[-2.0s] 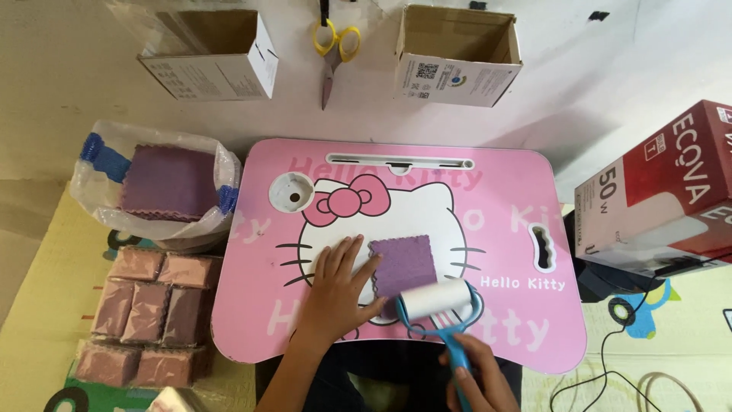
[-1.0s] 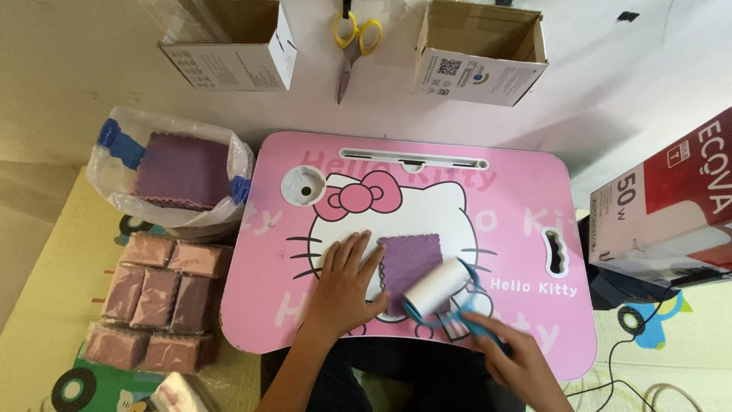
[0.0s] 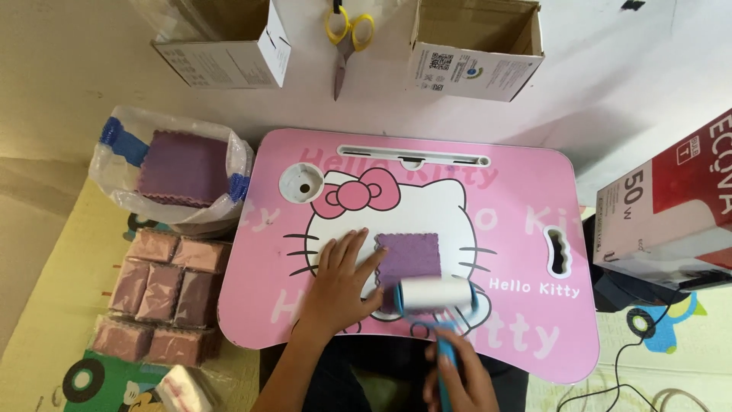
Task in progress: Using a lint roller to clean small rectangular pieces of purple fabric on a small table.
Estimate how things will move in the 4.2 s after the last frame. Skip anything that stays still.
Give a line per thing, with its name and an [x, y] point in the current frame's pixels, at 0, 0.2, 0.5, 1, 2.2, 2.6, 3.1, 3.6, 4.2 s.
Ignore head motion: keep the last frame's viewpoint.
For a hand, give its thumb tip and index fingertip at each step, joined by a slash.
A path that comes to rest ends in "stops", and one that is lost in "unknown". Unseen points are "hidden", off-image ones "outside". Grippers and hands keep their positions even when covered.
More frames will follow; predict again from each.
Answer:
blue-handled lint roller: [436, 294] [428, 240] [430, 248] [423, 286] [392, 235] [440, 309] [428, 235] [449, 309] [391, 240]
left hand: [381, 287]/[386, 248] [380, 286]/[381, 247] [381, 286]/[381, 246] [376, 283]/[381, 244] [350, 263]/[359, 230] [381, 283]/[385, 250] [381, 284]/[382, 252] [381, 283]/[384, 248] [355, 266]/[364, 232]
right hand: [441, 353]/[435, 330] [432, 292]/[426, 271] [442, 301]/[429, 281] [470, 322]/[449, 312] [421, 277]/[405, 265] [460, 371]/[452, 348] [436, 284]/[428, 261] [481, 363]/[463, 346] [429, 275]/[408, 266]

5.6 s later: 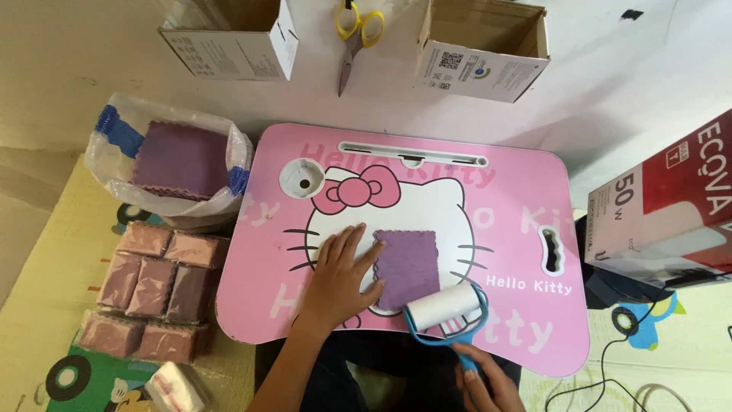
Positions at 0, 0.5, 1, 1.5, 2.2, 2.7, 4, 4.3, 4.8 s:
blue-handled lint roller: [443, 307] [393, 230] [438, 312] [429, 228] [485, 308] [498, 245] [449, 306] [423, 260] [424, 272]
purple scalloped fabric piece: [407, 268] [407, 268] [407, 268] [407, 268] [420, 274] [412, 284] [391, 277] [391, 277] [383, 294]
left hand: [382, 280]/[384, 241] [355, 258]/[363, 226] [379, 273]/[383, 242] [378, 273]/[379, 244] [401, 271]/[434, 260] [408, 264]/[426, 252] [369, 284]/[378, 261] [367, 281]/[372, 253] [363, 275]/[373, 252]
right hand: [467, 366]/[452, 344] [421, 267]/[403, 259] [453, 375]/[442, 351] [437, 278]/[427, 256] [498, 380]/[489, 356] [499, 306]/[492, 283] [464, 375]/[459, 349] [439, 312]/[429, 295] [446, 327]/[435, 310]

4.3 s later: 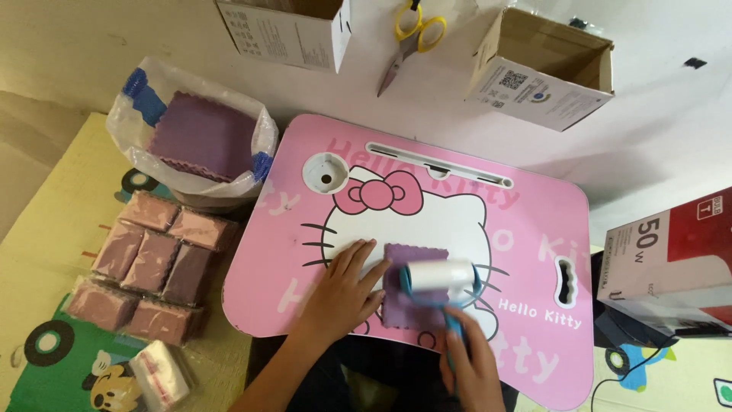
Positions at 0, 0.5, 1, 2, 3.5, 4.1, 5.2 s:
blue-handled lint roller: [440, 276] [439, 287] [410, 265] [394, 295] [430, 339] [432, 288] [422, 309]
purple scalloped fabric piece: [407, 298] [403, 307] [437, 308] stops
left hand: [381, 289]/[389, 261] [377, 283]/[391, 260] [366, 277]/[380, 245] [357, 275]/[382, 252] [357, 278]/[387, 266] stops
right hand: [451, 331]/[441, 312] [455, 347]/[445, 327] [440, 308]/[422, 299] [439, 332]/[419, 325] [437, 404]/[428, 376] [436, 346]/[427, 320] [435, 373]/[426, 349]

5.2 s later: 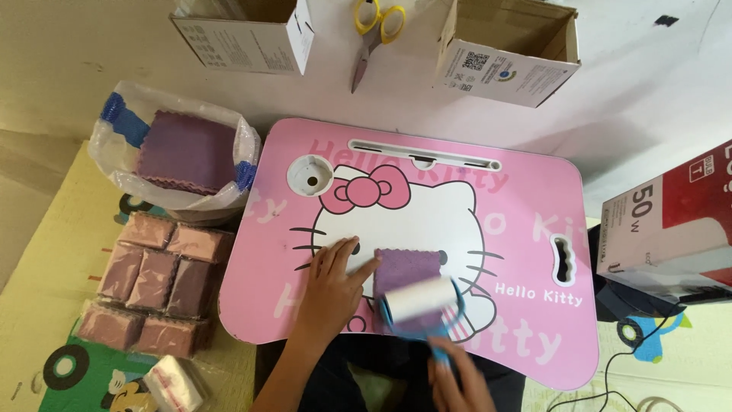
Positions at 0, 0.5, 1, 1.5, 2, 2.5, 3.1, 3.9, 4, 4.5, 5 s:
blue-handled lint roller: [421, 300] [430, 273] [439, 314] [381, 291] [419, 309] [405, 305] [390, 253] [428, 326] [426, 306] [428, 271] [421, 302]
left hand: [351, 276]/[380, 256] [352, 276]/[377, 256] [353, 276]/[378, 256] [356, 275]/[375, 256] [350, 276]/[376, 256] [350, 275]/[376, 257] [340, 272]/[359, 240] [369, 282]/[381, 265] [369, 283]/[380, 265] [370, 281]/[377, 265] [371, 281]/[378, 259]
right hand: [439, 362]/[429, 340] [421, 332]/[417, 308] [473, 375]/[457, 360] [432, 310]/[416, 318] [469, 337]/[453, 345] [452, 334]/[436, 341] [414, 298]/[401, 292] [435, 394]/[428, 371] [427, 370]/[421, 347] [435, 330]/[423, 309] [452, 352]/[434, 345]

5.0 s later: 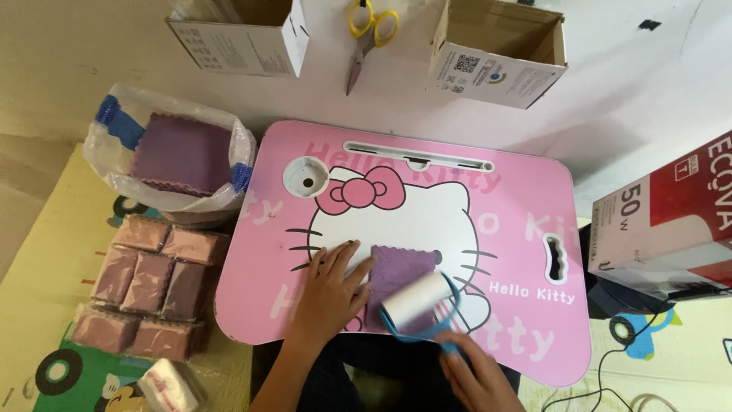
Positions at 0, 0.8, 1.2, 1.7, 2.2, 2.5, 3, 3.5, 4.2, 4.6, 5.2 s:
blue-handled lint roller: [416, 300] [425, 333] [422, 262] [509, 215] outside outside [469, 31] [499, 42] stops
purple scalloped fabric piece: [399, 278] [399, 278] [399, 278] [399, 278] [399, 278] [399, 278] [399, 278] [399, 278] [407, 291] [410, 284] [416, 276]
left hand: [367, 280]/[373, 257] [371, 283]/[377, 262] [370, 282]/[373, 263] [375, 285]/[376, 261] [373, 281]/[376, 257] [370, 279]/[374, 254] [368, 277]/[371, 253] [369, 279]/[371, 257] [377, 258]/[376, 253] [392, 255]/[395, 248] [396, 253]/[402, 245]
right hand: [447, 349]/[429, 342] [434, 389]/[424, 380] [423, 323]/[417, 297] [538, 294]/[557, 274] [630, 29]/[672, 1] outside [554, 13]/[539, 43] [479, 165]/[437, 138] [436, 271]/[444, 240] [442, 262]/[445, 237] [443, 259]/[442, 250]

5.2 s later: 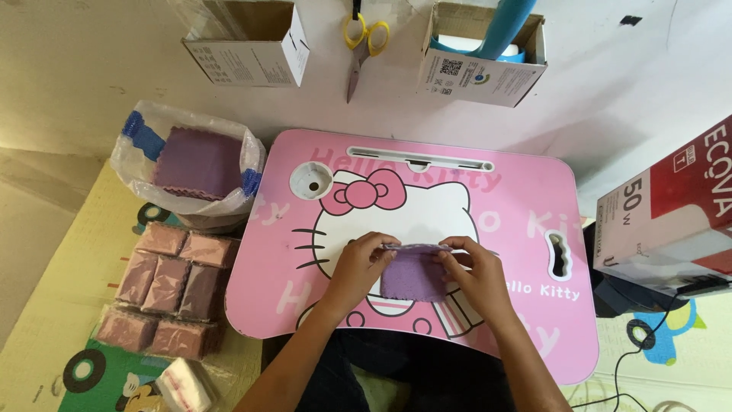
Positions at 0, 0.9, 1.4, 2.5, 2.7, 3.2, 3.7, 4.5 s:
blue-handled lint roller: [478, 48] [478, 48] [478, 48] [478, 48] [478, 48] [478, 48] [453, 42] outside
left hand: [394, 252]/[400, 244] [388, 292]/[398, 287] [389, 295]/[397, 293] [376, 269]/[395, 246] stops
right hand: [440, 257]/[439, 249] [447, 299]/[441, 295] [447, 303]/[439, 298] [405, 343]/[395, 305] [409, 337]/[402, 303] [492, 149]/[463, 113] [519, 9]/[496, 33] [573, 42]/[616, 47]

